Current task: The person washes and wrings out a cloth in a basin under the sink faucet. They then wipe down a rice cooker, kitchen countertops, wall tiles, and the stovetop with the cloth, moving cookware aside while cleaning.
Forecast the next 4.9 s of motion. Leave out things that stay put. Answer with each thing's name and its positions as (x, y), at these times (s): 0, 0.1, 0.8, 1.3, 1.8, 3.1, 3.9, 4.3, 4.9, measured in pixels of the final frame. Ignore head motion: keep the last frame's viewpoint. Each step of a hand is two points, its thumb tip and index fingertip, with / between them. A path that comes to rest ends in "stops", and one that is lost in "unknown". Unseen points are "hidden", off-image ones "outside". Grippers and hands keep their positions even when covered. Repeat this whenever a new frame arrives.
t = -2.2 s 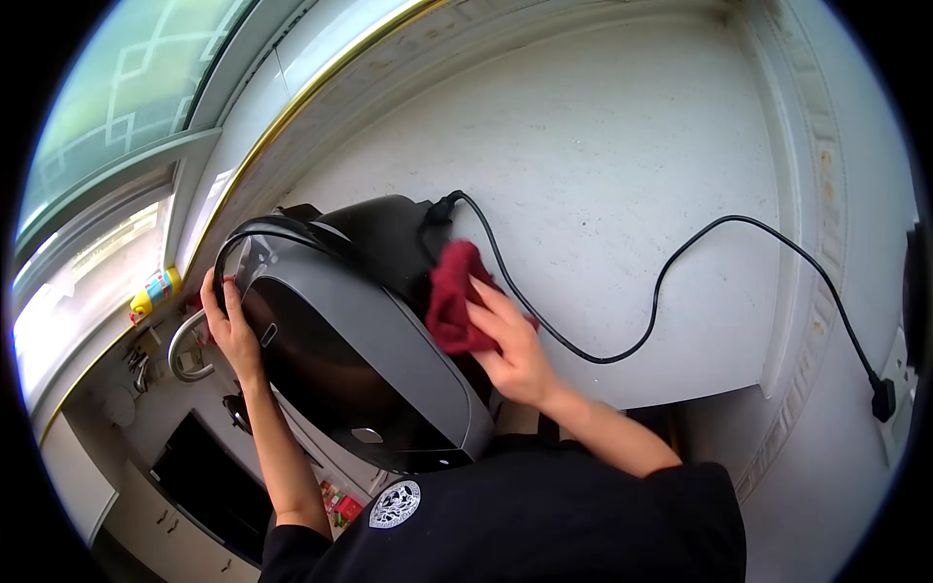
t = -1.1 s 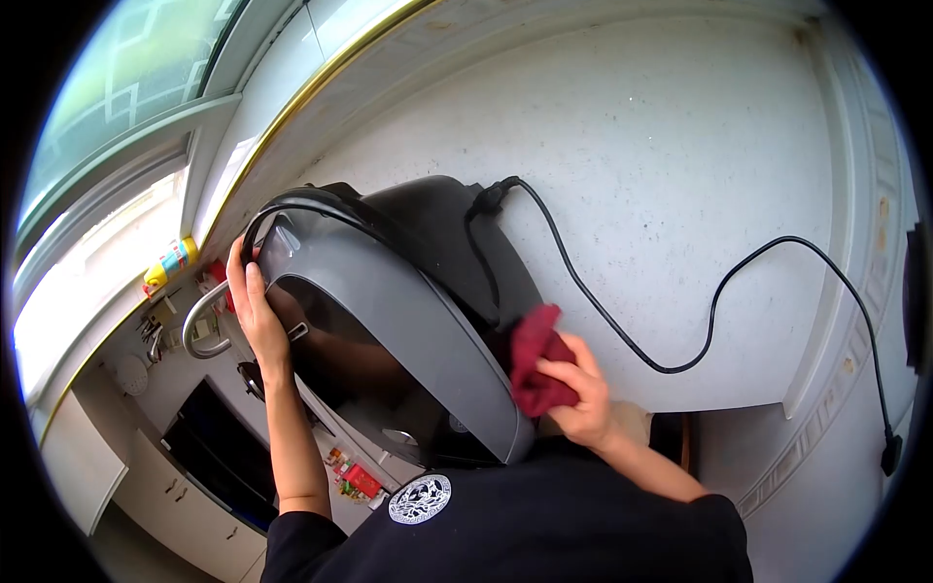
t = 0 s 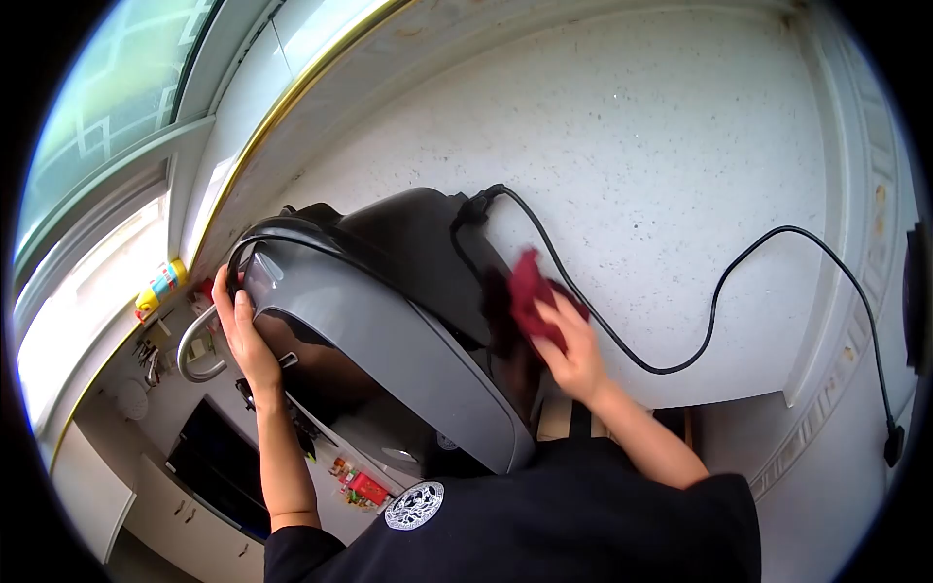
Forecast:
dark red cloth: (534, 299) (562, 361) (599, 188) (570, 327) (573, 345) (381, 376) (360, 332) (272, 342) (296, 235)
black and gray rice cooker: (386, 329) (391, 332) (396, 353) (414, 329) (418, 286) (357, 375) (401, 358) (404, 382) (413, 353)
left hand: (235, 293)/(230, 264) (234, 295)/(227, 266) (243, 297)/(230, 268) (245, 275)/(226, 243) (246, 253)/(230, 223) (393, 400)/(378, 367) (379, 368)/(359, 334) (302, 386)/(270, 379) (273, 235)/(302, 212)
right hand: (539, 337)/(529, 302) (557, 393)/(556, 363) (511, 196)/(513, 195) (566, 334)/(560, 297) (581, 340)/(565, 317) (377, 442)/(366, 427) (417, 470)/(404, 442) (417, 470)/(401, 443) (426, 469)/(414, 440)

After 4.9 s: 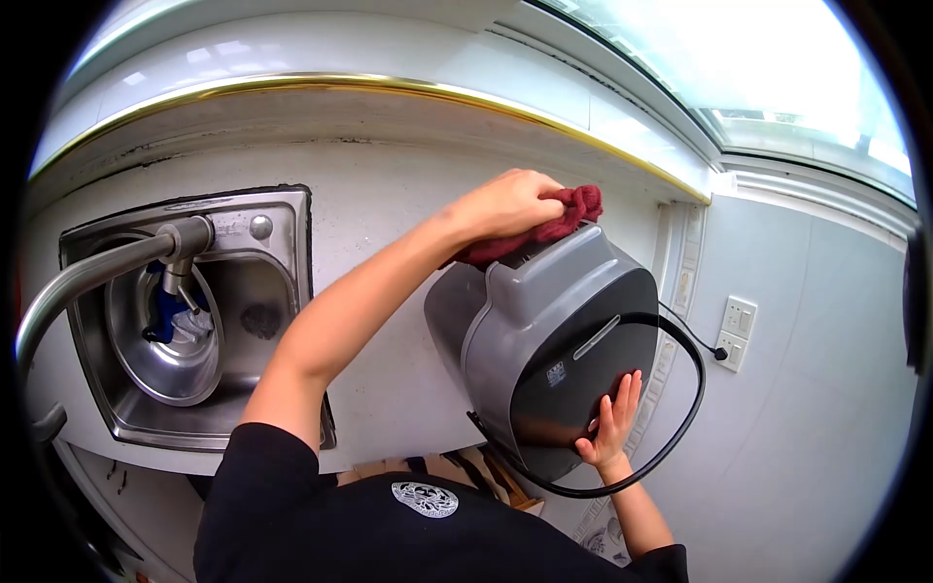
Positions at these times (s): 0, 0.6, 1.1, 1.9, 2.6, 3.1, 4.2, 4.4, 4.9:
dark red cloth: (551, 223) (555, 218) (541, 316) (579, 270) (544, 332) (657, 295) (543, 194) (504, 201) (446, 271)
black and gray rice cooker: (547, 350) (556, 348) (564, 346) (556, 343) (552, 328) (552, 353) (550, 333) (547, 335) (578, 329)
left hand: (559, 212)/(565, 211) (545, 207)/(566, 198) (522, 357)/(559, 324) (558, 284)/(588, 279) (589, 404)/(592, 393) (639, 295)/(656, 298) (606, 201)/(606, 205) (567, 210)/(563, 207) (432, 289)/(445, 269)

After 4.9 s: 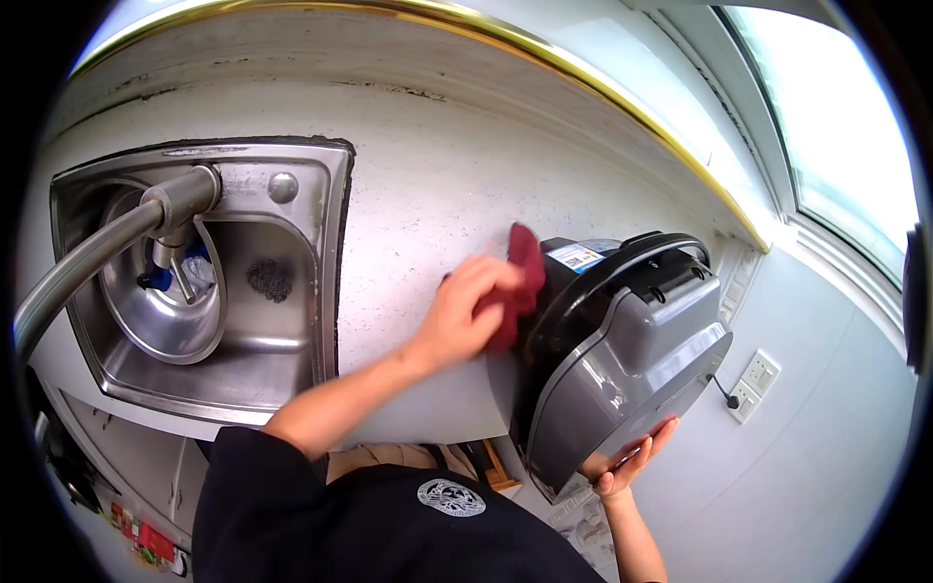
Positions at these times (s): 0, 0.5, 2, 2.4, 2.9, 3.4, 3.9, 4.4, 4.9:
dark red cloth: (513, 289) (537, 296) (482, 418) (560, 358) (617, 321) (577, 383) (616, 300) (534, 165) (645, 197)
black and gray rice cooker: (620, 357) hidden (605, 360) (672, 344) (708, 327) stops
left hand: (492, 306)/(513, 286) (515, 362)/(537, 340) (486, 354)/(493, 341) (586, 309)/(581, 301) (654, 279)/(650, 272) (540, 408)/(545, 382) (283, 425)/(270, 409) stops

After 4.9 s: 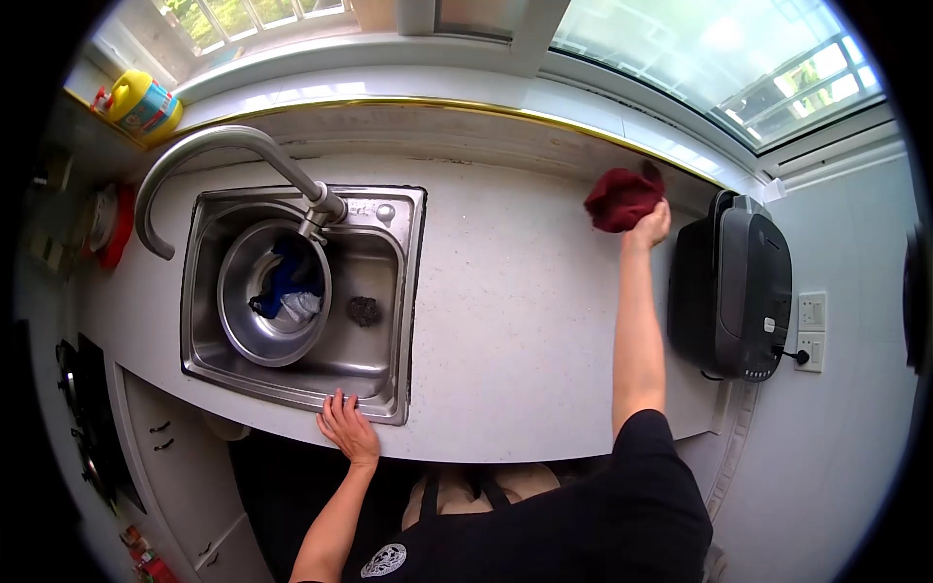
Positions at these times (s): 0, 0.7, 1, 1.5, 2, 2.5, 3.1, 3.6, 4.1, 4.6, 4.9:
dark red cloth: (622, 198) (413, 195) (627, 260) (436, 369) (613, 273) (515, 439) (303, 423) (174, 380) (160, 335) (117, 323) (123, 401)
left hand: (359, 411)/(351, 396) (358, 413)/(351, 399) (357, 412)/(352, 398) (357, 411)/(351, 397) (356, 410)/(351, 398) (321, 466)/(311, 451) outside (276, 559)/(277, 555) (285, 557)/(283, 553) (285, 571)/(290, 567) outside
right hand: (662, 199)/(659, 194) (452, 196)/(453, 173) (612, 256)/(633, 245) (456, 393)/(436, 382) (615, 288)/(619, 261) (520, 461)/(520, 433) (313, 440)/(285, 425) (176, 393)/(160, 381) (166, 335)/(155, 327) (116, 332)/(110, 322) (127, 412)/(120, 406)

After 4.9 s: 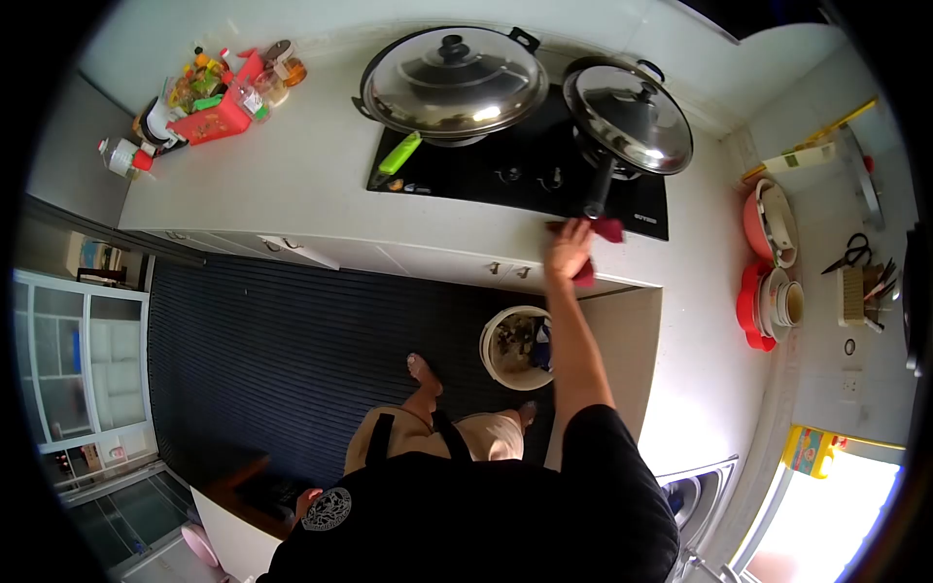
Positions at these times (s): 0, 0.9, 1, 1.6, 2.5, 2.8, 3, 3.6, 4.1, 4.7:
dark red cloth: (588, 242) (506, 191) (520, 183) (430, 211) (352, 207) (377, 133) (394, 84) (314, 82) outside (311, 11)
left hand: (318, 490)/(317, 493) (280, 444)/(283, 440) (254, 418)/(257, 416) (224, 337)/(230, 338) (220, 195)/(219, 184) (222, 184)/(220, 173) stops
right hand: (567, 236)/(574, 219) (475, 157)/(479, 144) (484, 150)/(488, 150) (446, 208)/(455, 192) (334, 230)/(344, 209) (361, 136)/(371, 121) (385, 84)/(395, 66) (304, 90)/(303, 81) outside (309, 25)/(299, 28)

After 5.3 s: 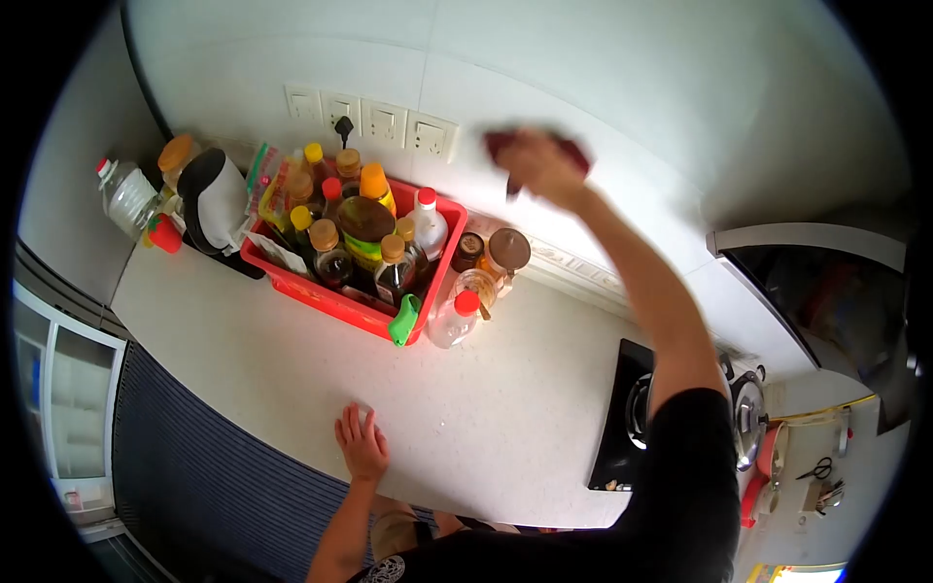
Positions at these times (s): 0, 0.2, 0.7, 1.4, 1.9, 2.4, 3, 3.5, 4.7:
dark red cloth: (536, 153) (727, 40) (618, 63) (813, 83) (760, 31) outside (825, 57) outside hidden
left hand: (378, 433)/(369, 413) (377, 432)/(369, 413) (378, 435)/(370, 416) (377, 432)/(367, 412) (364, 431)/(357, 413) (345, 413)/(335, 399) (344, 415)/(334, 400) (330, 410)/(328, 398) (176, 327)/(171, 310)
right hand: (520, 172)/(504, 158) outside (598, 62)/(593, 49) (814, 67)/(836, 75) (744, 14)/outside outside unknown

